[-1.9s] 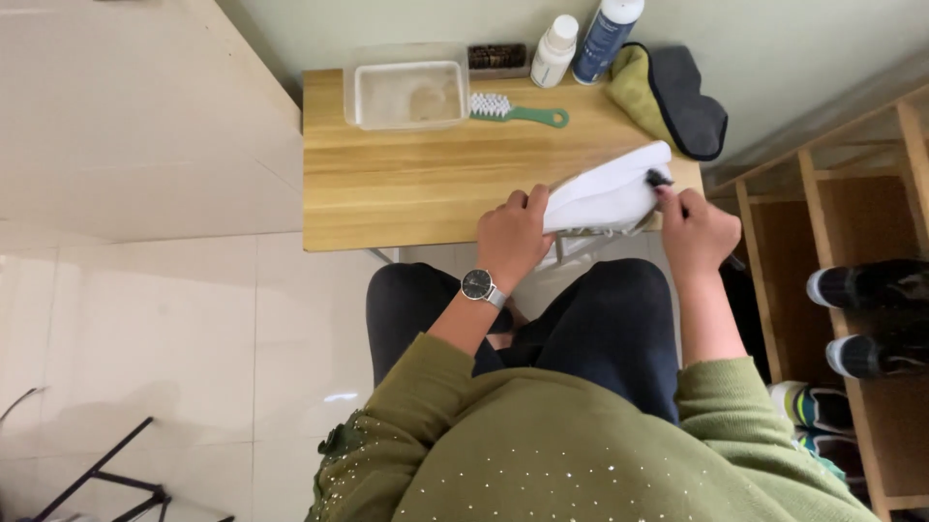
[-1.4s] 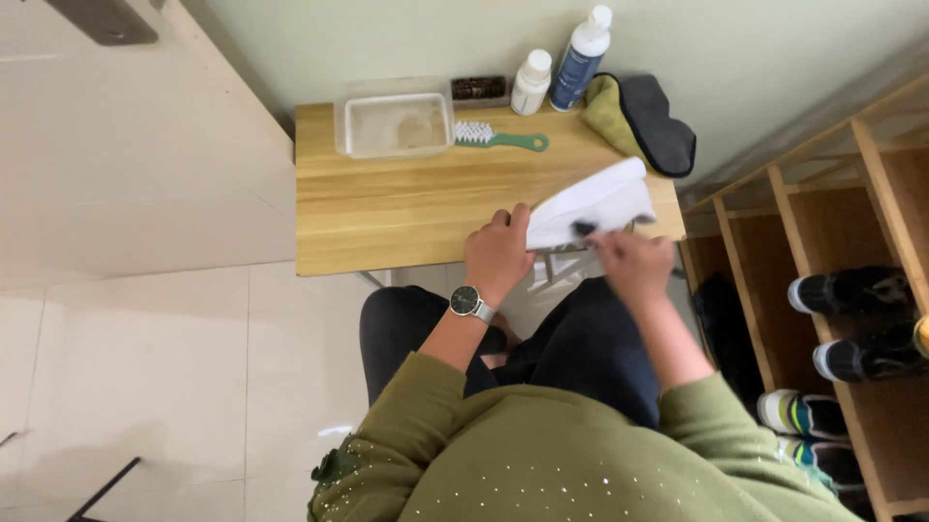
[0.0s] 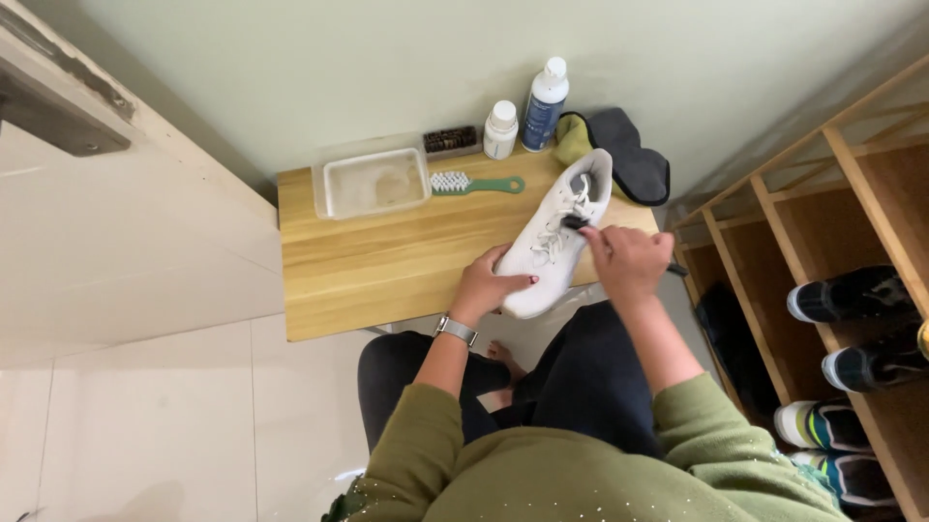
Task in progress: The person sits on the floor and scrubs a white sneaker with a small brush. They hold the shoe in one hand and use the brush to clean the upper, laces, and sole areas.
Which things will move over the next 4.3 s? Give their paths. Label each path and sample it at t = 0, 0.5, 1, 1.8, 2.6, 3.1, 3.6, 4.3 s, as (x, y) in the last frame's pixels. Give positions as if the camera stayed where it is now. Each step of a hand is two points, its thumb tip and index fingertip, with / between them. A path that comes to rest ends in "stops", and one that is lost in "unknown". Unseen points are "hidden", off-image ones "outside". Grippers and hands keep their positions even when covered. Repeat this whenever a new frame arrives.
small black brush: (598, 235) (587, 222) (554, 247) (603, 196) (635, 258) (622, 266) (606, 273) (630, 242)
left hand: (534, 278)/(514, 247) (533, 279)/(516, 241) (530, 280)/(512, 241) (523, 288)/(509, 246) (550, 245)/(534, 214) (595, 216)/(573, 197) (555, 207)/(554, 197) (506, 345)/(499, 316)
right hand: (579, 236)/(600, 247) (577, 223)/(597, 237) (551, 231)/(570, 244) (602, 200)/(622, 222) (639, 231)/(625, 257) (628, 246)/(612, 263) (613, 253)/(595, 267) (631, 231)/(625, 233)

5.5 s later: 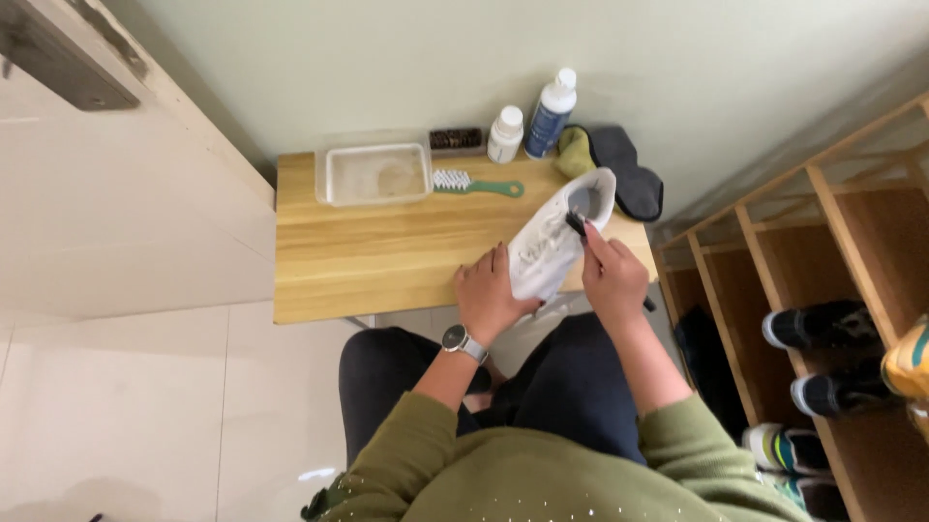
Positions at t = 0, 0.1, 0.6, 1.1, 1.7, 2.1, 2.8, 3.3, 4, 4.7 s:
small black brush: (589, 238) (550, 263) (588, 246) (555, 288) (545, 295) (578, 265) (614, 267) (592, 249) (591, 277) (596, 249)
right hand: (577, 254)/(569, 239) (560, 268)/(552, 254) (579, 263)/(570, 250) (574, 287)/(557, 274) (556, 293)/(546, 284) (569, 274)/(564, 263) (602, 270)/(596, 258) (584, 268)/(580, 253) (590, 281)/(580, 273) (589, 264)/(578, 254)

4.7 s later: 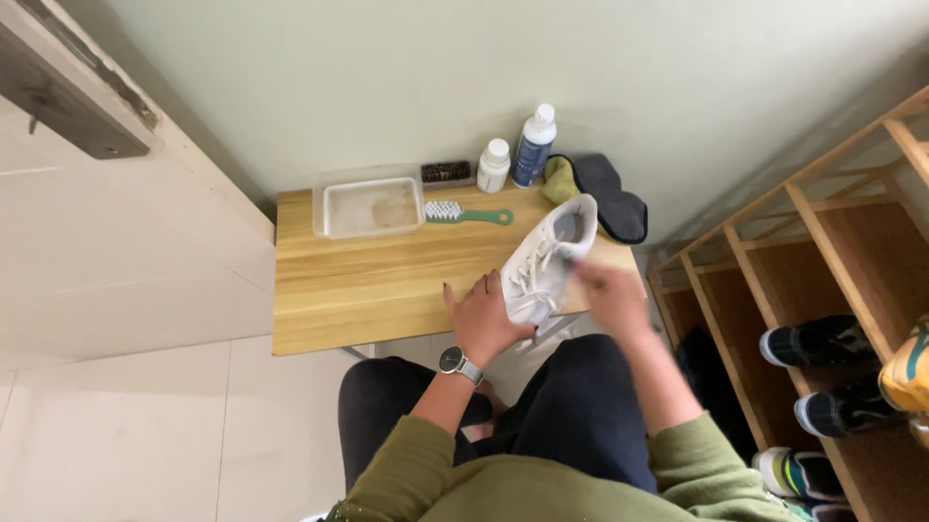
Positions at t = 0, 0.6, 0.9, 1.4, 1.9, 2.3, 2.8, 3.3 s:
white sneaker: (543, 264) (551, 258) (543, 265) (547, 266) (535, 273) (550, 275) (554, 279) (556, 285)
small black brush: (585, 273) (583, 298) (628, 294) (606, 289) (605, 275) (604, 299) (609, 310) (602, 317)
left hand: (544, 325)/(493, 272) (560, 323)/(531, 234) (538, 322)/(523, 235) (541, 329)/(549, 258) (528, 321)/(538, 249) (525, 290)/(557, 251) (522, 278)/(568, 251) (530, 283)/(574, 262)
right hand: (578, 288)/(568, 278) (580, 295)/(577, 290) (624, 300)/(621, 287) (603, 297)/(602, 285) (612, 288)/(607, 280) (612, 304)/(605, 296) (616, 313)/(606, 305) (602, 317)/(594, 306)

